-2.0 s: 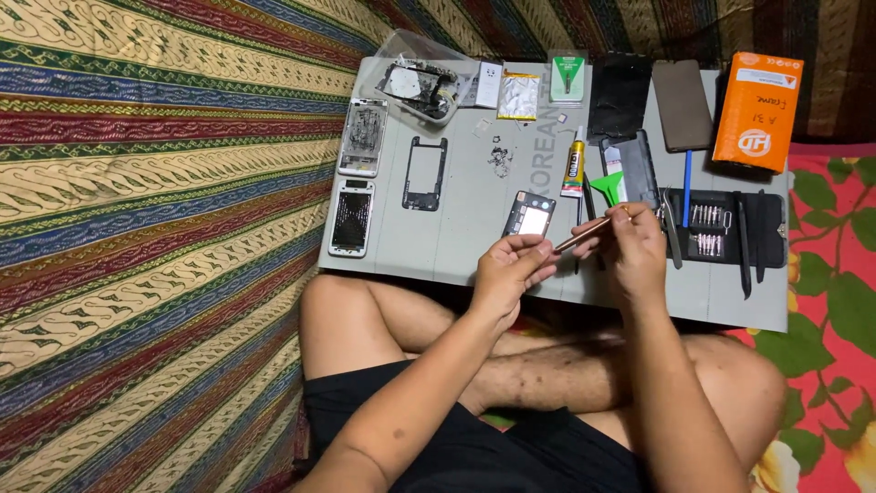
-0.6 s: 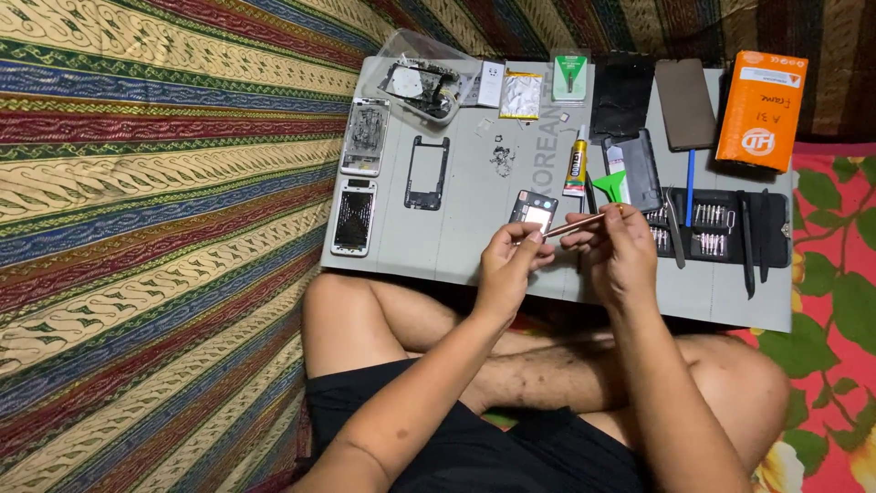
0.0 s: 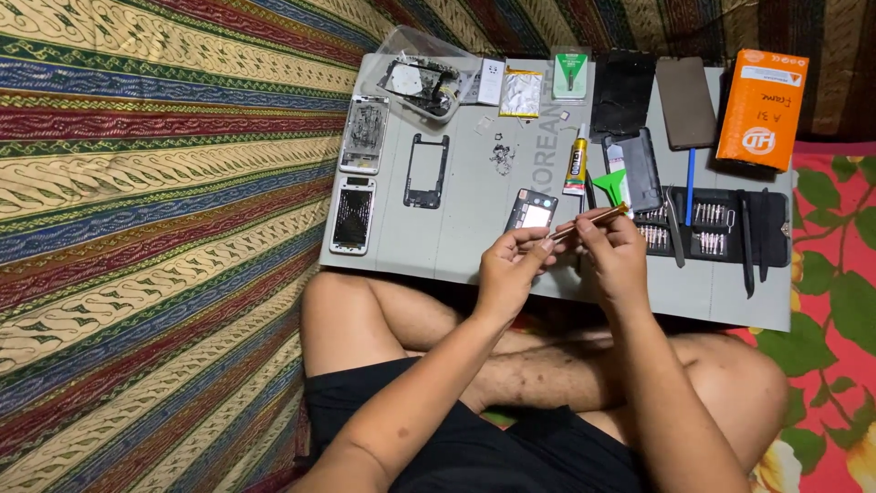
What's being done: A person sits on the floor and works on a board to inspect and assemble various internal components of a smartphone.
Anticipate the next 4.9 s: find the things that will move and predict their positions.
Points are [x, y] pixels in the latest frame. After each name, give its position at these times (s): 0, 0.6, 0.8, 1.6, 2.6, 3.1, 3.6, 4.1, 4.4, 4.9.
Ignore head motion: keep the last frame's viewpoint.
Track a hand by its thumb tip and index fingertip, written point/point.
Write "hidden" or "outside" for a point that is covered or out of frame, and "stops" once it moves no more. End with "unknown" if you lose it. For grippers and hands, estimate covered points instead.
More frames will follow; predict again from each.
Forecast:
copper precision screwdriver: [586, 223] [613, 215] [589, 217] [574, 209] [541, 202] [559, 212] stops
opened phone with silver battery bay: [531, 216] [528, 231] [526, 230] [525, 229] [528, 236] [526, 234] [532, 237] stops
left hand: [551, 242]/[546, 233] [527, 245]/[515, 218] [536, 257]/[526, 221] [536, 264]/[526, 247] [545, 228]/[537, 194] [552, 218]/[563, 207] [547, 224]/[552, 210] stops
right hand: [582, 219]/[582, 217] [593, 213]/[596, 211] [574, 217]/[578, 216] [556, 215]/[565, 217] [544, 216]/[542, 211] [580, 207]/[573, 193] [555, 197]/[557, 187] [542, 204]/[552, 199] stops

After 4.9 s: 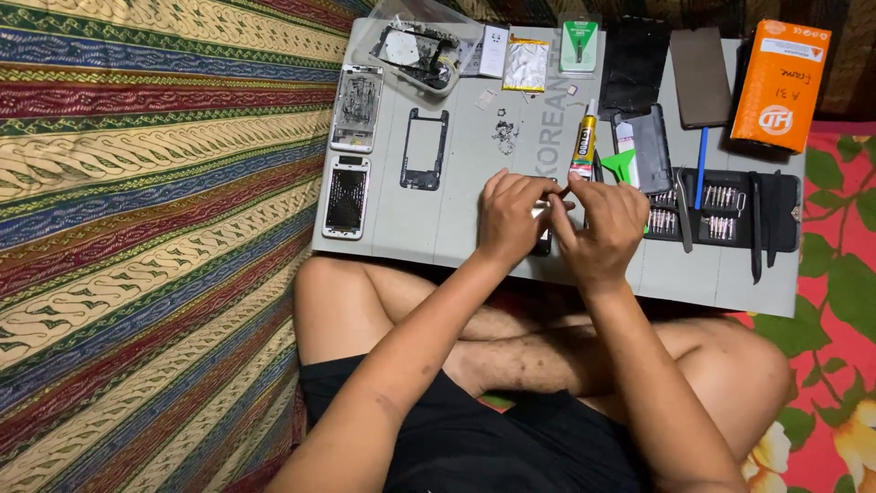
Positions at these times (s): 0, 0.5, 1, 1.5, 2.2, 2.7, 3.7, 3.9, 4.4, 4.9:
copper precision screwdriver: [565, 192] [565, 190] [564, 194] [567, 189] [566, 193] [569, 191] [583, 190] [587, 189] stops
right hand: [553, 191]/[568, 177] [551, 188]/[572, 181] [565, 183]/[570, 180] [566, 183]/[570, 176] [562, 185]/[568, 183] [566, 187]/[569, 179] [593, 180]/[602, 173] [600, 177]/[616, 171] [605, 179]/[623, 172] [611, 179]/[628, 171]

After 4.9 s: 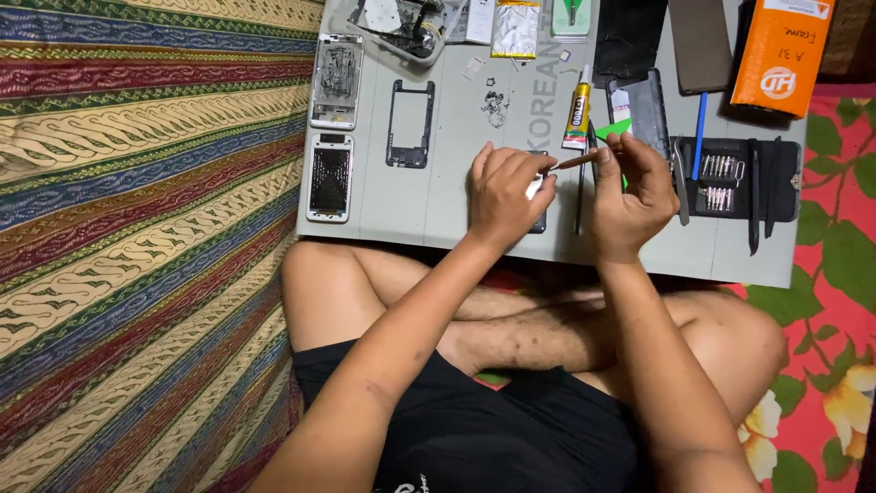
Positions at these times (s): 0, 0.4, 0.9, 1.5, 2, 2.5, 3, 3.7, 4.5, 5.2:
copper precision screwdriver: [584, 159] [600, 156] [692, 148] [720, 149] [721, 148] [719, 150] [725, 149] [705, 147] [707, 146] [697, 145]
opened phone with silver battery bay: [532, 190] [533, 189] [541, 188] [542, 198] [542, 198] [542, 198] [542, 198] [542, 198] [552, 177] [550, 181]
dark phone back cover: [639, 112] [639, 112] [639, 112] [639, 112] [657, 131] [665, 122] [657, 81] [451, 195] [543, 200] [537, 159]
left hand: [553, 175]/[553, 164] [555, 176]/[550, 162] [554, 173]/[554, 157] [653, 90]/[669, 87] [643, 101]/[651, 103] [637, 85]/[653, 88] [603, 59]/[619, 52] [414, 225]/[412, 212] [502, 199]/[511, 186] [492, 171]/[500, 161]
right hand: [606, 146]/[624, 137] [629, 145]/[649, 136] [722, 147]/[749, 140] [758, 149]/[783, 150] [754, 150]/[779, 148] [752, 151]/[777, 150] [758, 150]/[781, 149] [745, 150]/[769, 145] [747, 149]/[768, 144] [733, 147]/[754, 138]

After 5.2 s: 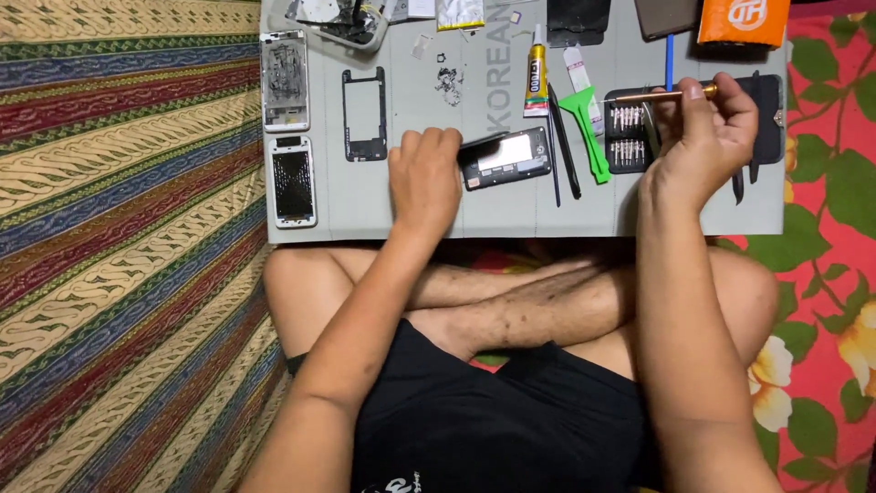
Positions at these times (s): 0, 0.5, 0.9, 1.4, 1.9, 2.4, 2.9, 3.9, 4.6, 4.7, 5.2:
copper precision screwdriver: [662, 96] [659, 96] [660, 95] [658, 97] [659, 97] [656, 101] [655, 103] [637, 107] stops
dark phone back cover: [476, 141] [477, 162] [472, 110] [450, 44] [429, 173] [467, 87] [419, 184] [393, 180] [386, 185] [387, 183] [396, 201]
left hand: [447, 156]/[453, 144] [446, 175]/[457, 155] [449, 121]/[453, 98] [422, 59]/[436, 33] [399, 188]/[412, 169] [440, 97]/[443, 81] [391, 150]/[392, 140] [370, 185]/[361, 185] [400, 194]/[361, 174] [408, 199]/[366, 176] [417, 207]/[386, 181]
right hand: [700, 94]/[723, 81] [693, 89]/[718, 82] [697, 93]/[722, 82] [696, 94]/[719, 81] [698, 95]/[721, 83] [689, 97]/[714, 86] [689, 99]/[711, 89] [673, 102]/[695, 89] [664, 104]/[687, 91] stops

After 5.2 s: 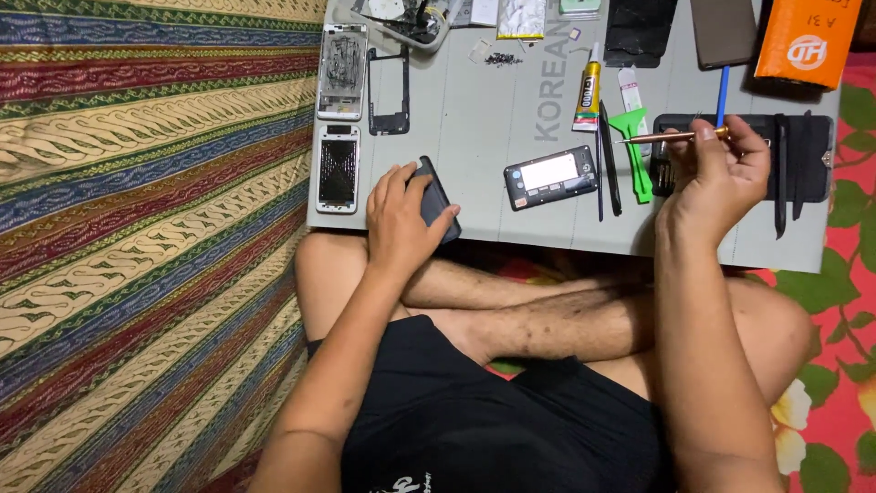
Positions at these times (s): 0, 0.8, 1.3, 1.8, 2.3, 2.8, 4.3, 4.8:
copper precision screwdriver: [676, 136] [488, 122] [460, 131] [544, 125] [650, 120] [658, 121] [650, 123] [601, 138]
dark phone back cover: [433, 200] [418, 175] [415, 181] [418, 182] [416, 177] [406, 176] [408, 156] [405, 154]
left hand: [454, 208]/[427, 180] [430, 170]/[421, 152] [421, 157]/[418, 155] [424, 162]/[422, 154] [425, 160]/[421, 153] [394, 38]/[402, 18] [429, 182]/[416, 161] [428, 181]/[418, 158]
right hand: [710, 133]/[733, 122] [512, 106]/[525, 92] [480, 119]/[491, 104] [579, 110]/[595, 98] [690, 116]/[719, 107] [696, 115]/[725, 109] [678, 117]/[709, 100] [621, 130]/[642, 117]

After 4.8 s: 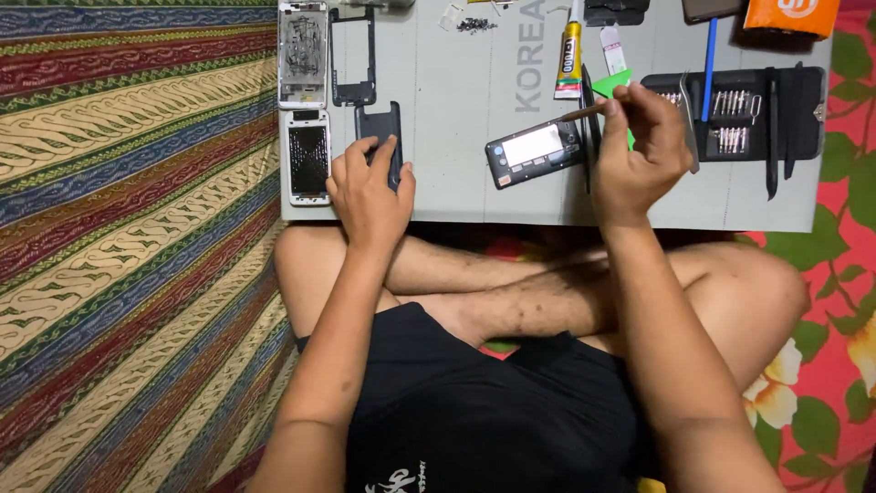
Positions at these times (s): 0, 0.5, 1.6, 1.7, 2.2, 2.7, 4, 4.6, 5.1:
copper precision screwdriver: [589, 111] [575, 113] [579, 102] [577, 105] [577, 114] [558, 122] [572, 117] [568, 119] [580, 117]
dark phone back cover: [379, 138] [380, 138] [387, 156] stops
left hand: [406, 167]/[393, 143] [406, 168]/[390, 139] [536, 188]/[526, 142] [533, 191]/[525, 143] [533, 190]/[525, 143] [553, 157]/[548, 124] [558, 172]/[548, 122] stops
right hand: [610, 101]/[633, 86] [590, 103]/[603, 91] [572, 93]/[581, 74] [573, 94]/[583, 85] [582, 99]/[594, 100] [558, 107]/[563, 108] [577, 102]/[579, 90] [578, 100]/[574, 86] [568, 115]/[582, 98]

